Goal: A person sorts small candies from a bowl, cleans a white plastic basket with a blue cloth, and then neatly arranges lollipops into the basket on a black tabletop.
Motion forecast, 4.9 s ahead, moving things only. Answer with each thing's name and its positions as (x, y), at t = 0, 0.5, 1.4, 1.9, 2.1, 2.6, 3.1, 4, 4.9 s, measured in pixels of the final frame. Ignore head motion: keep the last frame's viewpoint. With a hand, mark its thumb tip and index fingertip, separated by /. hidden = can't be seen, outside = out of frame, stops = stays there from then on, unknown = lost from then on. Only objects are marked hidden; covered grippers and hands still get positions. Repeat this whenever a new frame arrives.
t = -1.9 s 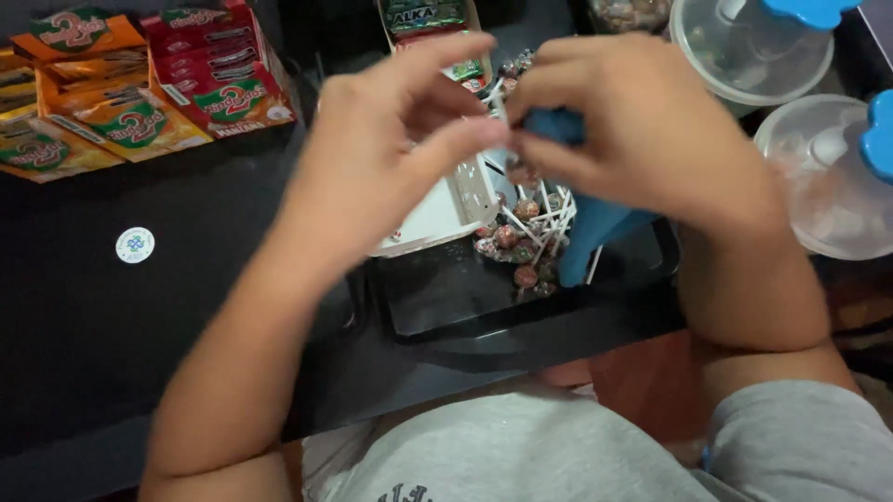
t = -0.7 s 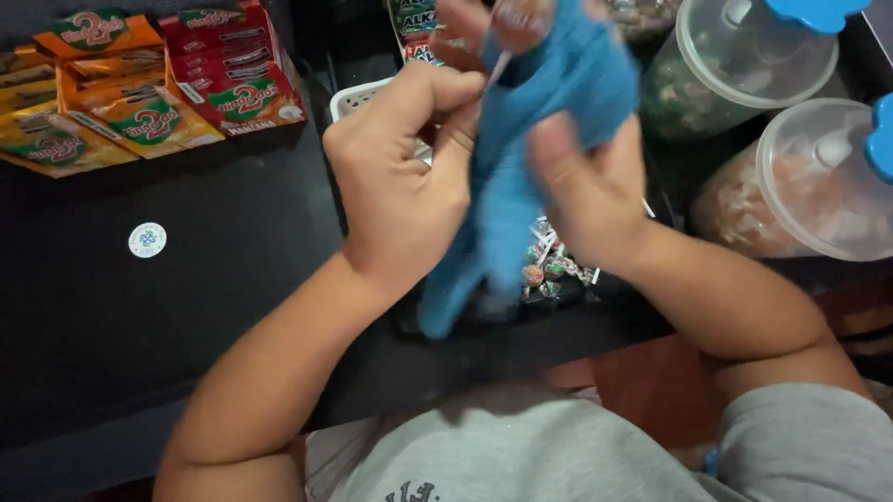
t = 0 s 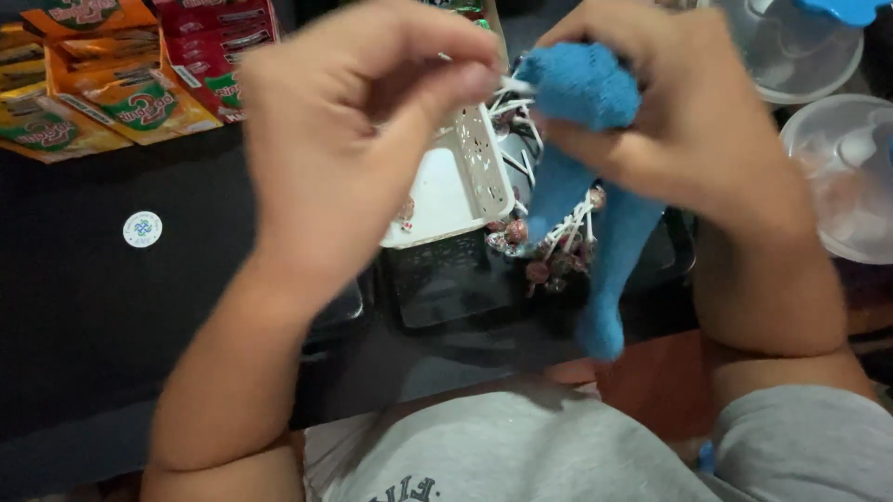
blue cloth: (593, 153) (616, 221) (624, 216) (620, 192) (622, 126) (547, 113) (524, 151) (612, 155) (613, 202)
orange wrapped lollipop: (523, 86) (440, 212) (456, 183) (455, 173) stops
red-orange wrapped lollipop: hidden hidden hidden (509, 80) (522, 16) hidden hidden (421, 177) hidden
left hand: (486, 67)/(488, 55) (429, 183)/(441, 159) (459, 161)/(417, 173) (514, 80)/(525, 80) (465, 69)/(485, 67) (516, 168)/(478, 204) (498, 140)/(529, 46) (407, 158)/(413, 156) (464, 151)/(481, 108)
right hand: (533, 113)/(546, 78) (554, 176)/(554, 156) (559, 166)/(565, 140) (565, 189)/(542, 143) (648, 4)/outside (551, 147)/(518, 45) (552, 135)/(524, 158) (620, 40)/(661, 47) (600, 132)/(571, 130)

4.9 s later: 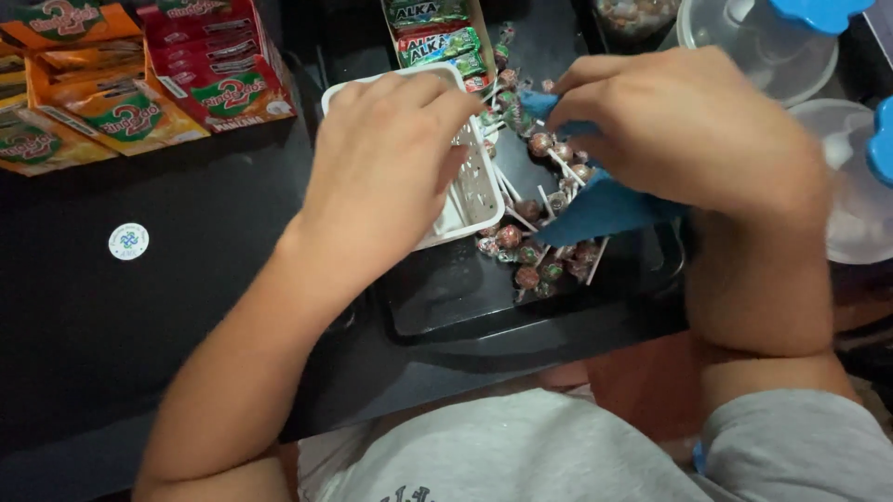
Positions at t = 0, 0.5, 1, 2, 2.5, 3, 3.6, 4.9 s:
blue cloth: (603, 206) (547, 109) (556, 123) (518, 118) (587, 171) (627, 137) (503, 105) (503, 82)
green wrapped lollipop: (513, 109) (481, 99) (411, 7) (370, 29) (429, 150) (405, 211) stops
red wrapped lollipop: hidden hidden hidden hidden hidden hidden (484, 119) (563, 134)
left hand: (454, 158)/(470, 115) (484, 116)/(482, 84) (433, 38)/outside (426, 61)/(462, 36) (423, 115)/(419, 165) (386, 131)/(413, 134) (489, 86)/(486, 70) (529, 132)/(549, 105)
right hand: (589, 137)/(560, 135) (532, 141)/outside outside/(626, 15) (490, 131)/(480, 53) (611, 93)/(579, 76) (482, 165)/(496, 146) (521, 75)/(473, 5) (621, 66)/(495, 106)

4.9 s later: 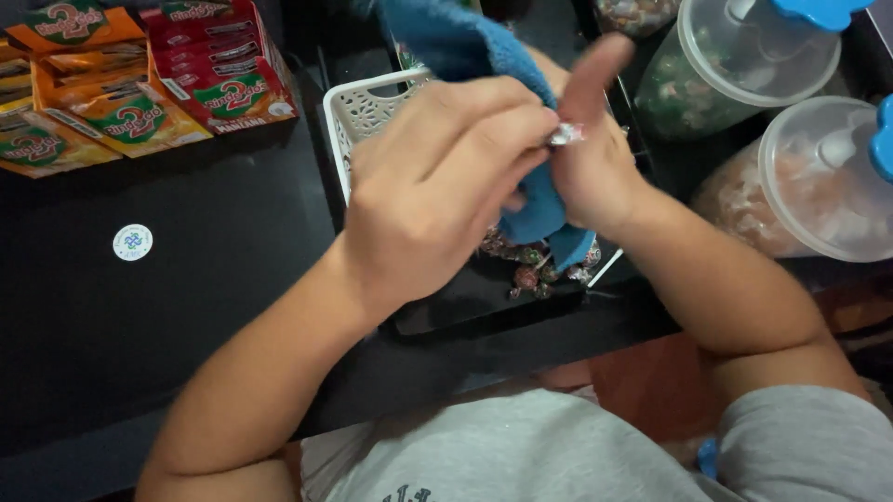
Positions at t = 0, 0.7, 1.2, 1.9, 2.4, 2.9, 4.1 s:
blue cloth: (502, 84) (547, 147) (572, 190) (553, 140) (520, 139) (515, 126) (570, 162)
red wrapped lollipop: (561, 135) (449, 70) (413, 181) hidden hidden hidden hidden
green wrapped lollipop: hidden hidden hidden (521, 41) (480, 83) (489, 109) (397, 127)
left hand: (527, 133)/(547, 106) (408, 55)/(416, 48) (366, 159)/(411, 157) (417, 128)/(416, 151) (480, 111)/(471, 78) (473, 96)/(473, 101) (430, 131)/(390, 118)
right hand: (618, 68)/(495, 108) (495, 81)/(553, 93) (493, 132)/(498, 114) (523, 58)/(518, 43) (529, 111)/(505, 39) (480, 147)/(471, 58) (530, 104)/(587, 109)

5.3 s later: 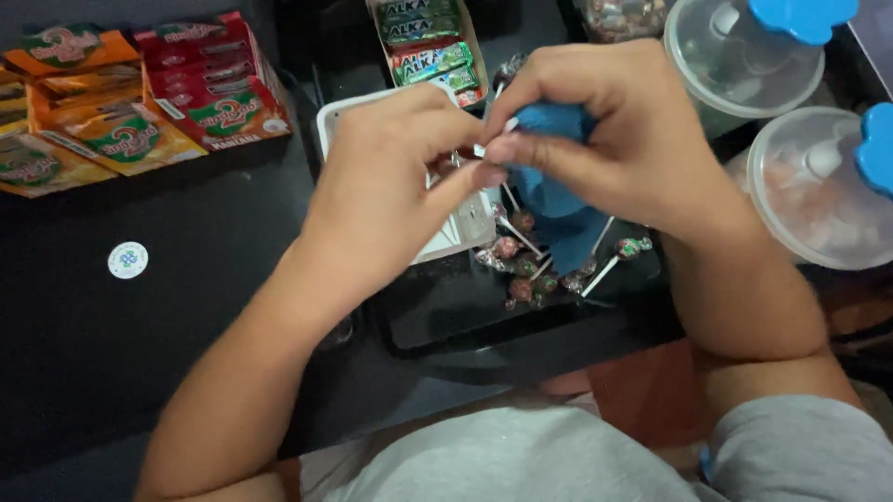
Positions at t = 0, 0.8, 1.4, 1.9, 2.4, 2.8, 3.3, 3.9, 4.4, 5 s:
blue cloth: (558, 174) (536, 128) (522, 171) (573, 226) (574, 198) (562, 178) (501, 131) (546, 197) (564, 163) (574, 189)
red wrapped lollipop: (491, 139) (503, 106) (438, 131) (415, 209) hidden hidden hidden hidden hidden hidden
green wrapped lollipop: hidden hidden hidden hidden (499, 122) (497, 77) (483, 89) (464, 107) (376, 140) hidden
left hand: (496, 168)/(478, 145) (481, 118)/(475, 109) (461, 140)/(452, 96) (398, 208)/(377, 197) (466, 134)/(461, 105) (489, 136)/(487, 104) (479, 125)/(452, 151) (503, 125)/(481, 52) (377, 155)/(376, 127) (409, 159)/(396, 120)
right hand: (478, 141)/(489, 133) (521, 141)/(501, 49) (468, 163)/(485, 152) (523, 199)/(518, 176) (507, 153)/(508, 116) (484, 106)/(513, 59) (484, 126)/(442, 48) (475, 121)/(532, 138) (534, 42)/(603, 58) (532, 123)/(504, 85)

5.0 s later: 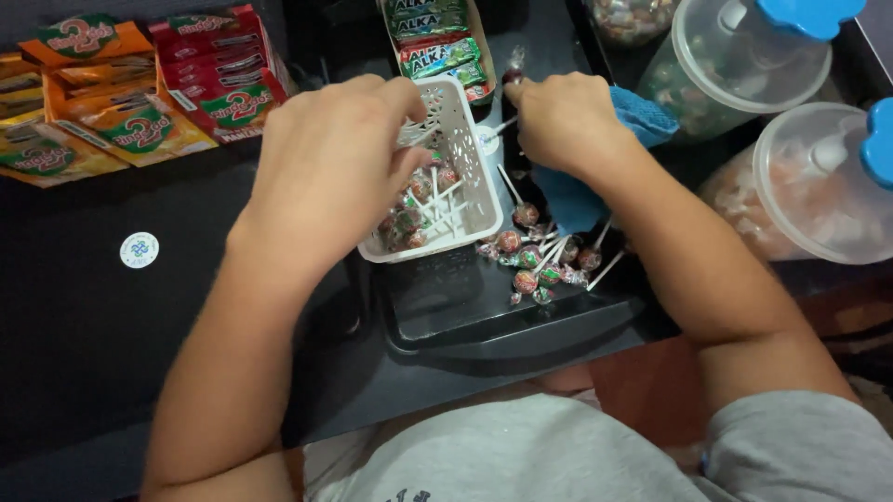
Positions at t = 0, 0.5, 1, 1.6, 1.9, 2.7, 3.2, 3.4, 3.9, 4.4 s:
blue cloth: (579, 188) (515, 177) (539, 109) (537, 155) (562, 218) (609, 135) (571, 178) (564, 161) (610, 141) (496, 100)
green and pink wrapped lollipop: (512, 72) (491, 60) (513, 94) (476, 75) (468, 133) hidden hidden hidden hidden hidden
orange wrapped lollipop: hidden hidden hidden hidden hidden hidden hidden (495, 107) (420, 84) (503, 117)
left hand: (419, 156)/(407, 119) (469, 140)/(471, 112) (480, 147)/(483, 150) (493, 148)/(466, 138) (501, 142)/(478, 117) (410, 148)/(429, 134) (446, 148)/(455, 111) (470, 140)/(464, 64) (479, 86)/(436, 109) (478, 118)/(445, 103)
right hand: (538, 123)/(510, 86) (505, 185)/(476, 83) (563, 81)/outside (495, 111)/(502, 101) (497, 113)/(540, 150) (525, 141)/(518, 139) (506, 123)/(497, 106) (514, 92)/(519, 88) (482, 176)/(460, 50) (513, 151)/(504, 30)

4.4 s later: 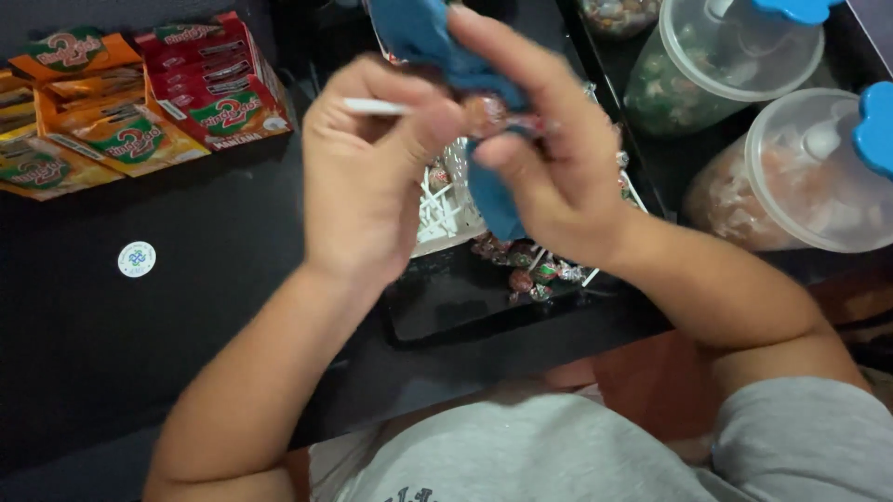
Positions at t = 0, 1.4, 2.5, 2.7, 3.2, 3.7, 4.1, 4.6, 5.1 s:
blue cloth: (474, 98) (613, 169) (571, 125) (488, 123) (512, 188) (549, 194) (604, 167) (570, 197) (559, 185)
orange wrapped lollipop: (481, 114) (411, 180) hidden hidden hidden hidden hidden hidden hidden
orange wrapped lollipop: hidden hidden (460, 76) (462, 88) (467, 124) (463, 135) (403, 155) hidden hidden
dark wrapped lollipop: hidden (541, 105) (541, 105) (541, 105) (541, 105) (541, 105) (541, 105) (505, 115) (469, 125)
left hand: (456, 117)/(422, 102) (428, 176)/(373, 148) (478, 117)/(472, 112) (454, 140)/(459, 151) (472, 115)/(440, 83) (509, 132)/(470, 124) (384, 170)/(375, 160) (402, 154)/(390, 139) (498, 171)/(499, 31)
right hand: (493, 149)/(479, 27) (584, 50)/(572, 55) (547, 44)/(551, 12) (518, 136)/(482, 27) (479, 151)/(440, 70) (473, 155)/(545, 138) (537, 98)/(611, 93) (549, 114)/(545, 119) (477, 137)/(478, 119)

